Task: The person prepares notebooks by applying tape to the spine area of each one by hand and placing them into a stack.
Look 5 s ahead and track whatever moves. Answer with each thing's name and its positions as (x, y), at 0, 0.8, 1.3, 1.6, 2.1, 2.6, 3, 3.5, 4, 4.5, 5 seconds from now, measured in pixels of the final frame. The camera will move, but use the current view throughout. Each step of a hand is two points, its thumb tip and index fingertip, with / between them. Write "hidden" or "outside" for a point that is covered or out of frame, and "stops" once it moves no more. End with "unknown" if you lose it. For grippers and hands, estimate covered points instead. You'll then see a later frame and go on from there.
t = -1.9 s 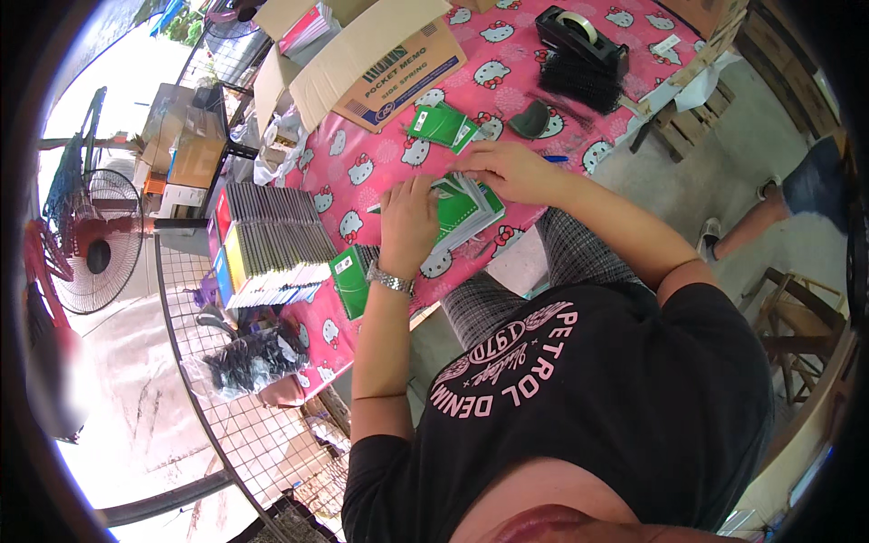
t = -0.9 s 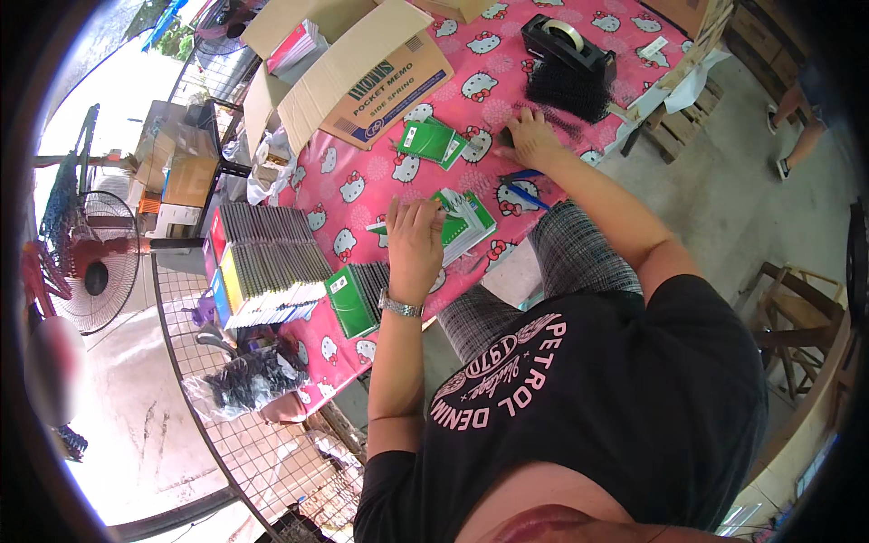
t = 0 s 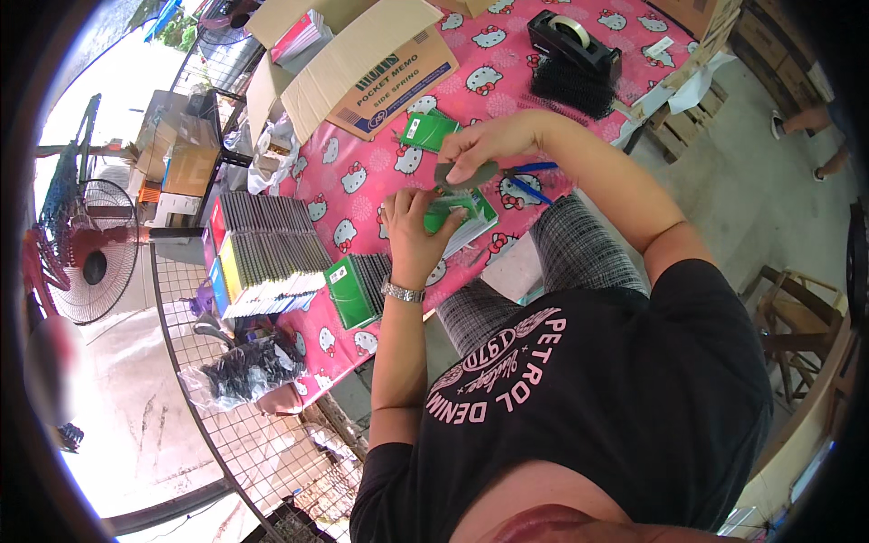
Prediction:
green pocket notebook: (434, 210) (432, 209) (435, 206) (435, 211) (434, 213) (425, 206) (428, 200) (437, 177) (438, 176) (415, 128) (433, 119)
dark curved pad: (464, 172) (501, 126) (501, 126) (501, 126) (455, 181) (437, 166) (453, 158) (522, 120) stops
blue-handled pliers: (527, 179) (527, 179) (527, 179) (527, 179) (527, 179) (527, 179) (527, 179) (514, 189) (381, 279) (503, 167) (536, 186)
black spiral coil: (464, 194) hidden hidden (452, 199) (455, 198) (443, 194) (439, 190) (423, 166) (424, 168) (411, 110) hidden
left hand: (455, 211)/(434, 197) (448, 205)/(428, 195) (444, 206)/(431, 192) (445, 212)/(429, 201) (441, 211)/(423, 198) (425, 211)/(411, 198) (423, 207)/(409, 193) (401, 202)/(399, 198) (408, 209)/(403, 201) (388, 118)/(383, 113) (458, 207)/(448, 186)
right hand: (454, 175)/(443, 180) (460, 193)/(464, 175) (447, 202)/(451, 184) (456, 182)/(460, 178) (466, 179)/(458, 172) (448, 177)/(433, 178) (462, 166)/(457, 156) (525, 196)/(525, 163) (449, 244)/(426, 208) (496, 197)/(492, 166) (556, 115)/(551, 107)

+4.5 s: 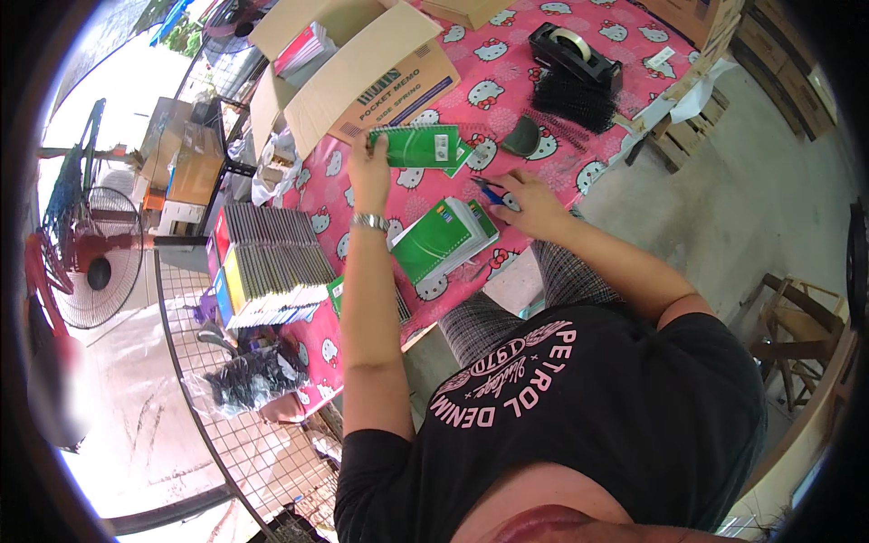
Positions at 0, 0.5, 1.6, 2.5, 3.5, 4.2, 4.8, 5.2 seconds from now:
green pocket notebook: (414, 147) (430, 137) stops
dark curved pad: (521, 136) (521, 136) (521, 136) (521, 136) (521, 136) (453, 211) (442, 212) (438, 191)
blue-handled pliers: (496, 195) (524, 214) stops
black spiral coil: hidden (560, 119) (472, 192) (449, 202) (449, 215) (456, 224) (446, 223) (431, 218)
left hand: (387, 137)/(382, 132) (457, 226)/(447, 205) (450, 252)/(454, 222) (437, 227)/(429, 203) (449, 232)/(443, 214) (452, 234)/(432, 221) (443, 235)/(422, 219) (420, 231)/(407, 222)
right hand: (494, 215)/(490, 184) (554, 130)/(549, 122) (488, 199)/(480, 190) (464, 204)/(446, 196) (461, 226)/(452, 203) (477, 202)/(460, 197) (462, 212)/(438, 207) (448, 191)/(430, 192)

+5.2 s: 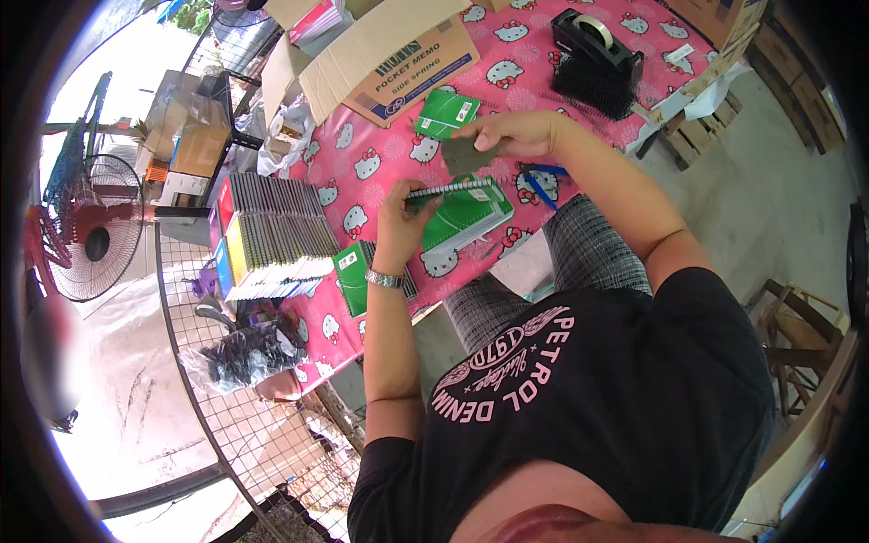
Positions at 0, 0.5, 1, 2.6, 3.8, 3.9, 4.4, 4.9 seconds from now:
green pocket notebook: (443, 195) (450, 168) (441, 148) (445, 115) stops
green pocket notebook: (458, 216) (458, 216) (458, 216) (451, 198) (447, 198) (453, 194) (478, 200) (489, 199)
dark curved pad: (466, 155) (535, 130) (535, 130) (535, 130) (535, 130) (535, 130) (535, 130) (512, 128)
blue-handled pliers: (540, 181) (540, 188) (461, 198) (551, 182) stops
black spiral coil: (449, 187) (438, 159) (441, 143) hidden hidden hidden hidden hidden
black spiral coil: hidden hidden hidden (504, 120) (472, 178) (477, 173) (478, 187) (468, 197)
left hand: (438, 200)/(425, 189) (419, 193)/(415, 183) (423, 187)/(415, 164) (467, 222)/(473, 206) (460, 191)/(454, 178) (466, 191)/(460, 178) (470, 197)/(465, 179) (459, 203)/(455, 196)
right hand: (472, 159)/(451, 161) (539, 194)/(543, 159) (482, 223)/(462, 171) (519, 130)/(505, 118) (493, 182)/(471, 172) (499, 178)/(474, 171) (485, 195)/(470, 175) (501, 146)/(507, 122)

